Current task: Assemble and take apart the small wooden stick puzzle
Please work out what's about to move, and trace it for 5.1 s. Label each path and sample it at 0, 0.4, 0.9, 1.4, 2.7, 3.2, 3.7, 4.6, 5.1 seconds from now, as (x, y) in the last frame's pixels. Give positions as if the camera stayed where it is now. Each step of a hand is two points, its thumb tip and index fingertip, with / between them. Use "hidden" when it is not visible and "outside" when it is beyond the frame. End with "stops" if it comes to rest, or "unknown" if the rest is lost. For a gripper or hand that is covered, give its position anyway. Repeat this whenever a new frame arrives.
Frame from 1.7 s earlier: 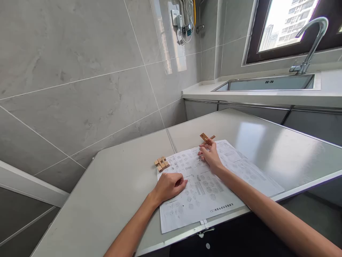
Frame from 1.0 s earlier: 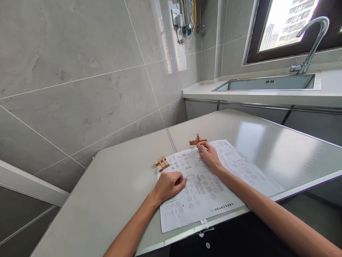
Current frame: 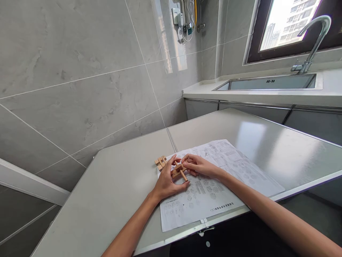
notched wooden puzzle piece: (178, 166) (178, 168) (182, 170) (182, 168) (181, 169) (179, 168) (166, 164) (182, 171) (183, 173)
notched wooden puzzle piece: (176, 171) (176, 171) (179, 174) (177, 172) (176, 173) (174, 172) (177, 177) (180, 160) (180, 164)
slotted wooden puzzle piece: (181, 171) (181, 171) (183, 172) (182, 169) (181, 170) (181, 170) (181, 173) (187, 158) (185, 159)
left hand: (188, 184)/(178, 155) (187, 183)/(177, 154) (188, 185)/(182, 157) (189, 183)/(177, 154) (183, 172)/(173, 155) (180, 169)/(172, 155) (170, 160)/(165, 153) (186, 181)/(179, 171) (183, 171)/(179, 164)
right hand: (183, 165)/(183, 166) (183, 164)/(185, 168) (184, 164)/(187, 168) (184, 162)/(187, 166) (184, 164)/(186, 167) (183, 164)/(186, 167) (182, 167)/(186, 170) (190, 151)/(194, 157) (189, 153)/(193, 158)

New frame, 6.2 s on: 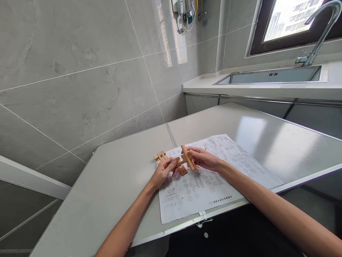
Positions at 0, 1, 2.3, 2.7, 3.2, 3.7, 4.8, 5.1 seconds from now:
notched wooden puzzle piece: (181, 160) (181, 158) (182, 165) (185, 169) (187, 159) (187, 160) (187, 162) (187, 162)
slotted wooden puzzle piece: (188, 157) (188, 155) (187, 157) (190, 167) hidden hidden (190, 154) (190, 157)
left hand: (177, 161)/(177, 170) (176, 159)/(176, 168) (173, 158)/(171, 169) (177, 159)/(174, 169) (187, 177)/(177, 155) (186, 175)/(177, 155) stops
right hand: (188, 151)/(183, 155) (189, 154)/(184, 152) (183, 152)/(186, 158) (182, 165)/(183, 171) (183, 155)/(190, 161) (182, 155)/(189, 161) (189, 151)/(192, 155) (189, 153)/(191, 155)

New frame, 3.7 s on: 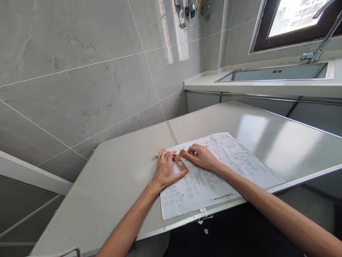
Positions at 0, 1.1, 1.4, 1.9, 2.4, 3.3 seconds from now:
notched wooden puzzle piece: (181, 164) (181, 163) (181, 164) (181, 167) (178, 173) (175, 173)
notched wooden puzzle piece: (188, 157) (188, 160) (188, 160) (187, 165) (182, 170) (177, 170)
slotted wooden puzzle piece: hidden (191, 151) (191, 155) (188, 158) (186, 166) (179, 168)
left hand: (186, 172)/(178, 152) (186, 172)/(178, 153) (186, 172)/(179, 154) (189, 176)/(185, 156) (191, 178)/(187, 161) (179, 174)/(180, 167)
right hand: (183, 153)/(190, 159) (190, 149)/(193, 153) (189, 151)/(192, 153) (188, 154)/(186, 153) (186, 158)/(186, 163) (185, 162)/(181, 162)

